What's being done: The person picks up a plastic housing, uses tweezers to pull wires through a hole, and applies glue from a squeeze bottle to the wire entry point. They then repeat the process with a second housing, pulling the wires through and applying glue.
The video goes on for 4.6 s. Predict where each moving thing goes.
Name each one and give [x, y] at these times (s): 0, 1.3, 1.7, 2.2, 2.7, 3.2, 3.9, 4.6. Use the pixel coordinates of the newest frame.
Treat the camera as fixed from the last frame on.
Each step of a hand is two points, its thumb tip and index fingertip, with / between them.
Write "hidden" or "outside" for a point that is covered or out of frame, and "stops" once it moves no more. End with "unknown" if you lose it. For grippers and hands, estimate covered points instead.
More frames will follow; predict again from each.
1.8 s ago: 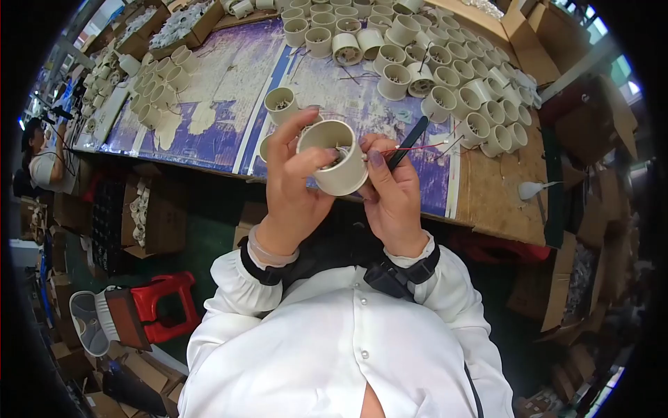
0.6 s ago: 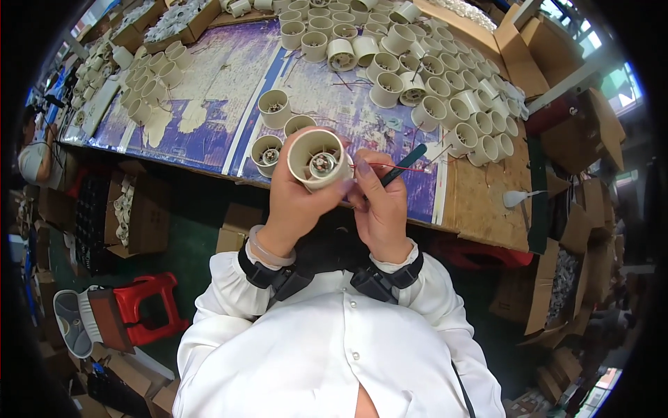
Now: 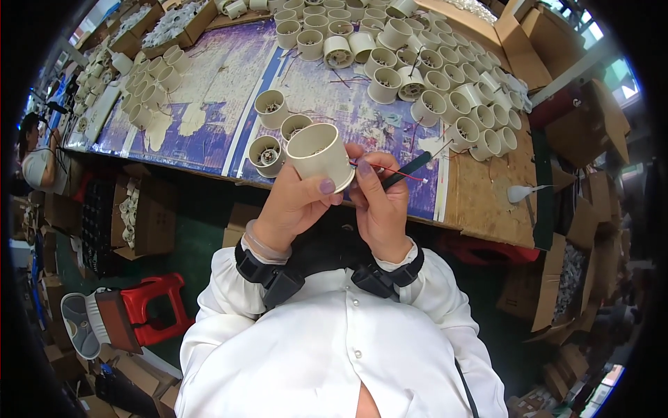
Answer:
cream plastic motor housing with wires: [319, 159] [328, 193] [331, 198] [331, 195] [330, 194] [334, 199] stops
dark teal tweezers: [406, 171] [463, 186] [408, 186] [399, 184] [389, 196] [402, 187] [416, 188] [400, 188]
left hand: [323, 175]/[335, 130] [344, 223]/[341, 166] [344, 227]/[343, 172] [343, 227]/[343, 170] [346, 225]/[343, 170] [346, 229]/[346, 175] [346, 232]/[348, 178] unknown
right hand: [361, 167]/[361, 160] [451, 185]/[450, 170] [376, 194]/[390, 180] [369, 194]/[381, 180] [359, 195]/[372, 186] [372, 192]/[382, 181] [385, 189]/[397, 179] [373, 193]/[383, 184]

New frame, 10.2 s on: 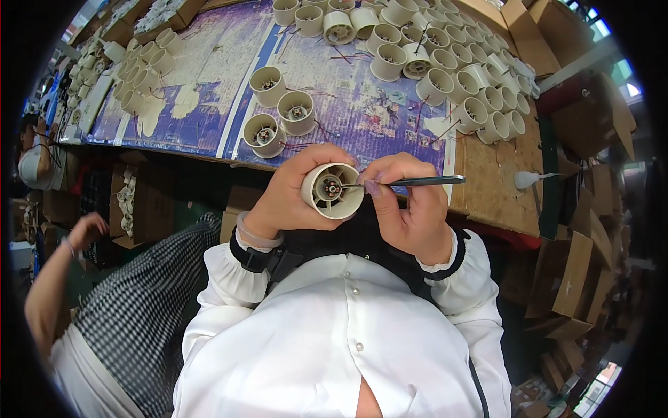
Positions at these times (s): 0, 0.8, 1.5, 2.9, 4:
cream plastic motor housing with wires: [333, 191] [297, 183] [312, 169] [322, 149] [322, 153]
dark teal tweezers: [406, 183] [396, 114] [408, 122] stops
white glue squeeze bottle: [526, 180] [526, 180] [526, 179] [453, 222] [442, 209]
left hand: [346, 219]/[346, 166] [313, 215]/[311, 158] [316, 187]/[317, 134] [338, 172]/[324, 112] [341, 184]/[319, 119]
right hand: [371, 182]/[384, 174] [414, 132]/[418, 122] [515, 177]/[535, 180] [444, 218]/[441, 197] [428, 210]/[436, 198]

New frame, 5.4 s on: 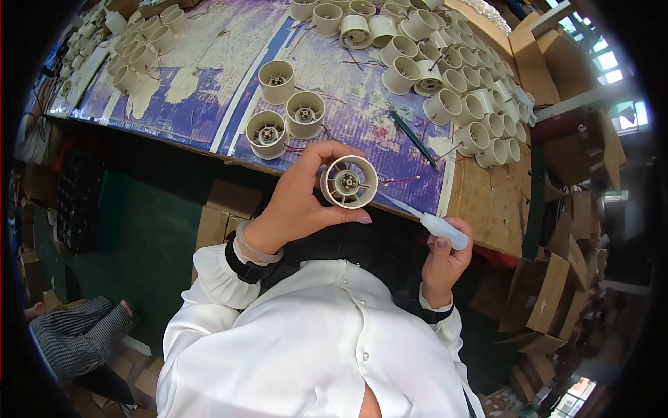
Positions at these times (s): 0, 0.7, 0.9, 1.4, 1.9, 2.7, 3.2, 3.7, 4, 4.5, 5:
white glue squeeze bottle: [443, 230] [441, 233] [439, 234] [443, 238] [442, 242] [440, 255] [440, 255] [441, 256] [441, 256] [441, 257] [444, 246]
right hand: [438, 237]/[446, 220] [426, 240]/[444, 225] [422, 241]/[445, 225] [419, 245]/[449, 227] [417, 250]/[447, 231] [416, 264]/[445, 244] [417, 264]/[446, 244] [418, 260]/[446, 243] [419, 261]/[448, 244] [420, 261]/[447, 245] [419, 252]/[449, 233]

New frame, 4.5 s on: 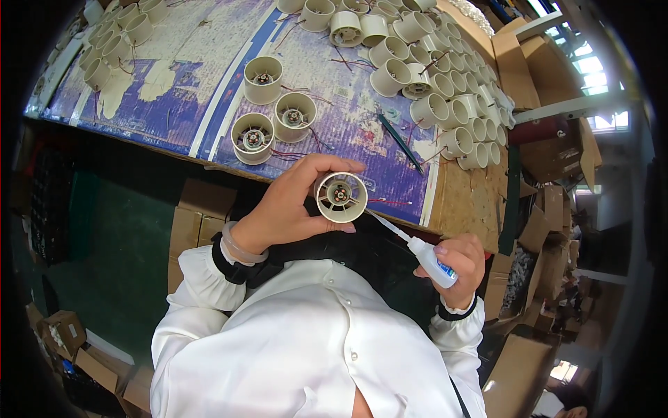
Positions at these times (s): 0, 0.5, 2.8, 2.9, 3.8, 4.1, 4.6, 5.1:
cream plastic motor housing with wires: [340, 196] [340, 192] hidden hidden [243, 184] [174, 94] [182, 86] [182, 86]
white glue squeeze bottle: [431, 262] [433, 251] [434, 255] [436, 253] [450, 211] [426, 190] [414, 186] [387, 177]
right hand: [409, 265]/[439, 252] [407, 257]/[438, 240] [411, 262]/[440, 244] [411, 262]/[441, 240] [467, 209]/[446, 196] [443, 190]/[423, 177] [430, 183]/[411, 170] [407, 172]/[392, 156]

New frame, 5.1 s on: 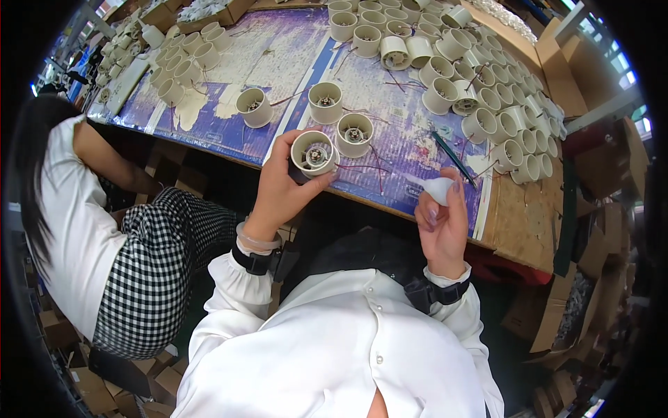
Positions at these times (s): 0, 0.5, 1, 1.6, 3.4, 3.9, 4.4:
white glue squeeze bottle: [437, 189] [434, 197] [431, 197] [439, 200] [447, 212] stops
cream plastic motor housing with wires: [313, 155] [315, 162] [318, 171] [332, 174] hidden hidden [339, 184]
left hand: [333, 179]/[310, 132] [339, 193]/[304, 135] [345, 201]/[310, 141] [357, 203]/[330, 151] unknown
right hand: [454, 184]/[441, 169] [442, 193]/[440, 179] [433, 195]/[436, 180] [439, 198]/[446, 179] [444, 212]/[457, 188] stops

